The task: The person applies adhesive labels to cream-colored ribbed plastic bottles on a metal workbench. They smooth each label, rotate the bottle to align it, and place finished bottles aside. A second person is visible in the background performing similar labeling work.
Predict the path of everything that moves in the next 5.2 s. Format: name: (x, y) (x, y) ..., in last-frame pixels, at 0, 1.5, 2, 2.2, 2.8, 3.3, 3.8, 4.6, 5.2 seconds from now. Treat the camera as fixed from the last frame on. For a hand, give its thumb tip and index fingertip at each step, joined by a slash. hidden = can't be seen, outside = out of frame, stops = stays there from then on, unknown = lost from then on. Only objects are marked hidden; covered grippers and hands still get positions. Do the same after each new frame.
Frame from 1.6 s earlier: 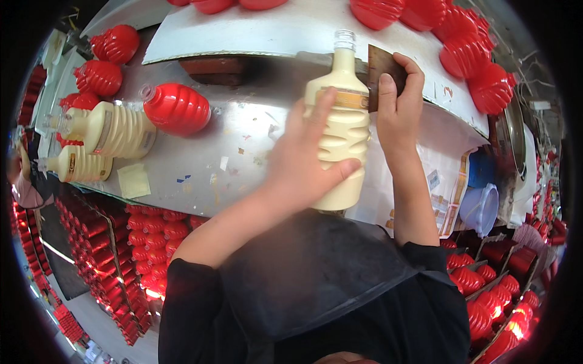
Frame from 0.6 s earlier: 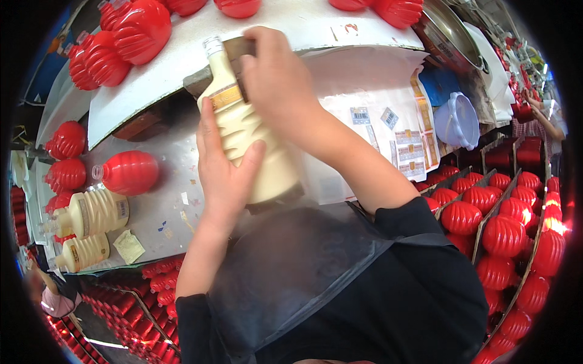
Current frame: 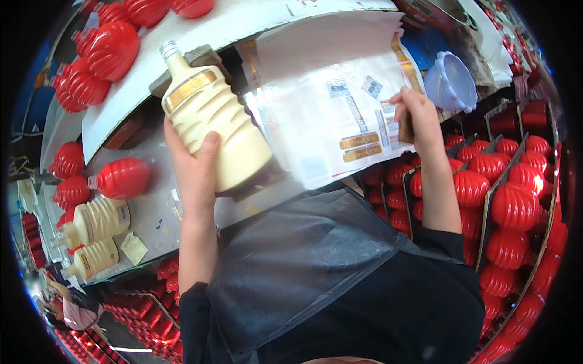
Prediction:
flat brown scraper card: (405, 127) (404, 186) (372, 179) (357, 175) (301, 164) (300, 164) (300, 172) (301, 173) (297, 149)
clear label strip with gold crest: hidden (385, 132) (241, 148) (244, 145) (245, 143) (240, 149) stops
left hand: (213, 131)/(174, 115) (229, 166)/(194, 141) (207, 159)/(197, 135) (219, 147)/(196, 133) (221, 158)/(195, 141) (211, 166)/(192, 142) (209, 165)/(196, 143) (216, 157)/(200, 143) (219, 157)/(198, 143)
right hand: (399, 93)/(389, 102) (392, 159)/(390, 157) (260, 168)/(245, 155) (267, 175)/(252, 157) (253, 141)/(260, 123) (254, 133)/(256, 121) (255, 141)/(253, 121) (255, 140)/(256, 121) (274, 106)/(265, 107)

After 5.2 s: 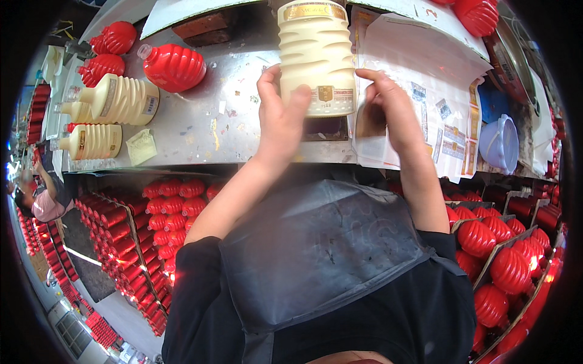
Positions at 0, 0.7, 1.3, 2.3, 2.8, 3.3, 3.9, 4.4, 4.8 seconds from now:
flat brown scraper card: (370, 120) (367, 98) (353, 138) (370, 137) (356, 145) (357, 145) (359, 141) (366, 93) (318, 114)
left hand: (305, 85)/(281, 67) (291, 84)/(277, 66) (326, 86)/(279, 61) (324, 111)/(280, 69) (288, 82)/(275, 65) (320, 86)/(279, 67) (310, 79)/(280, 65) (301, 84)/(279, 63) (297, 87)/(281, 65)
right hand: (374, 72)/(357, 71) (371, 95)/(377, 75) (337, 96)/(347, 71) (357, 95)/(345, 83) (349, 95)/(339, 77) (348, 90)/(334, 91) (347, 88)/(336, 97) (374, 76)/(364, 72) (340, 126)/(327, 114)

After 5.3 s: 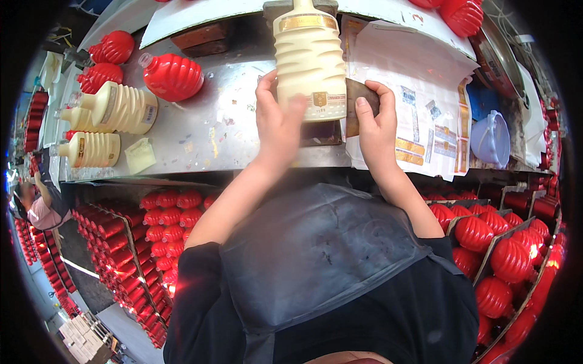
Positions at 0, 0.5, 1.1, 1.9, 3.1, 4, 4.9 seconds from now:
flat brown scraper card: (358, 103) (367, 91) (314, 105) (347, 116) (337, 111) (349, 144) (345, 142)
clear label strip with gold crest: (320, 98) (321, 97) (334, 91) (323, 97) (312, 97) (321, 99) (322, 99)
left hand: (301, 94)/(277, 74) (310, 120)/(275, 83) (309, 112)/(286, 80) (312, 111)/(272, 78) (310, 87)/(270, 58) (316, 96)/(273, 61) (319, 97)/(277, 61)
right hand: (356, 99)/(363, 82) (362, 94)/(371, 77) (332, 127)/(323, 112) (354, 104)/(361, 92) (341, 97)/(347, 87) (343, 99)/(341, 100) (338, 99)/(342, 97)

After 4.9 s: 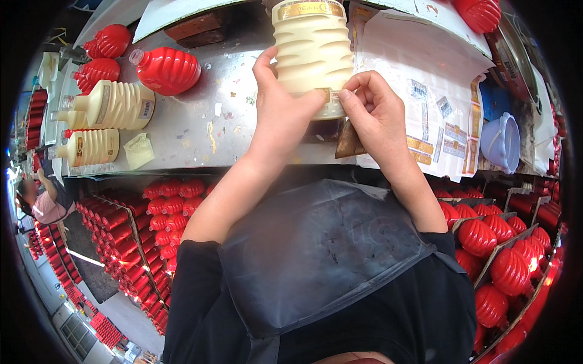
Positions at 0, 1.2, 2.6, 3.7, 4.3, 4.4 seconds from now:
flat brown scraper card: (350, 140) (342, 137) (355, 135) (329, 129) (351, 132) (350, 132)
left hand: (322, 92)/(276, 51) (315, 93)/(281, 56) (323, 90)/(279, 49) (302, 98)/(276, 59) (309, 102)/(285, 72) (309, 101)/(286, 71)
right hand: (343, 94)/(347, 92) (337, 95)/(333, 88) (341, 88)/(347, 69) (358, 115)/(351, 107) (354, 97)/(352, 90) (354, 97)/(352, 90)

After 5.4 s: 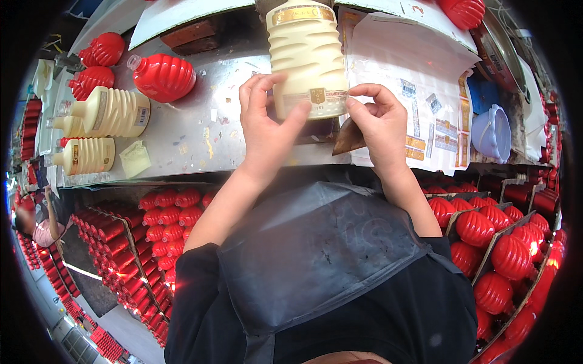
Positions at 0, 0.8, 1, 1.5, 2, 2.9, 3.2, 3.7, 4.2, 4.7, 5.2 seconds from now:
flat brown scraper card: (349, 137) (338, 152) (339, 152) (359, 132) (354, 133) (359, 98) (342, 101) (317, 103) (336, 101) (351, 99) (348, 100)
clear label strip with gold crest: (317, 96) (323, 104) (324, 105) (318, 96) (321, 96) (316, 95) (317, 95) (320, 94) stops
left hand: (306, 104)/(283, 75) (306, 100)/(320, 87) (306, 98)/(311, 90) (301, 91)/(298, 66) (315, 88)/(281, 53) (297, 89)/(268, 62) (289, 88)/(270, 64) (278, 82)/(278, 64) (254, 76)/(272, 64) (315, 89)/(271, 51) (314, 90)/(267, 52)
right hand: (348, 102)/(347, 94) (340, 122)/(343, 120) (341, 121)/(346, 118) (349, 92)/(350, 88) (340, 86)/(339, 80) (359, 87)/(364, 74) (349, 108)/(354, 100) (331, 125)/(320, 117) (280, 140)/(274, 130) (355, 87)/(358, 74) (353, 87)/(356, 74)

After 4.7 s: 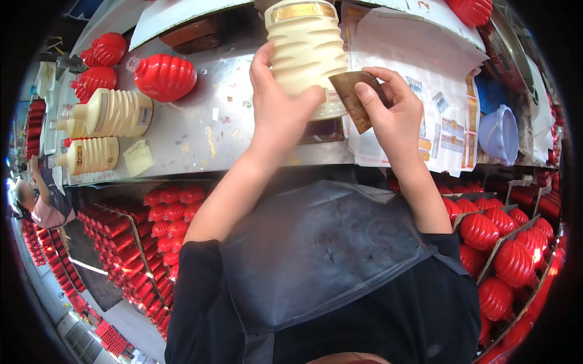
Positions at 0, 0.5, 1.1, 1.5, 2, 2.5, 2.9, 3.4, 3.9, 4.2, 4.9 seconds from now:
flat brown scraper card: (353, 98) (350, 98) (368, 79) (320, 107) (316, 104) (352, 105) (356, 149) (355, 146) (347, 153) hidden hidden
clear label strip with gold crest: (325, 95) (325, 96) (319, 95) (320, 94) (322, 93) (324, 95) (321, 94) (320, 92) (319, 97) (323, 102) (325, 108)
right hand: (357, 86)/(361, 72) (356, 85)/(359, 72) (364, 88)/(366, 75) (342, 123)/(332, 106) (342, 125)/(331, 106) (365, 106)/(358, 99) (352, 106)/(349, 96) (346, 101)/(348, 92) (348, 118)/(349, 114) (345, 125)/(341, 117) (338, 127)/(338, 118)

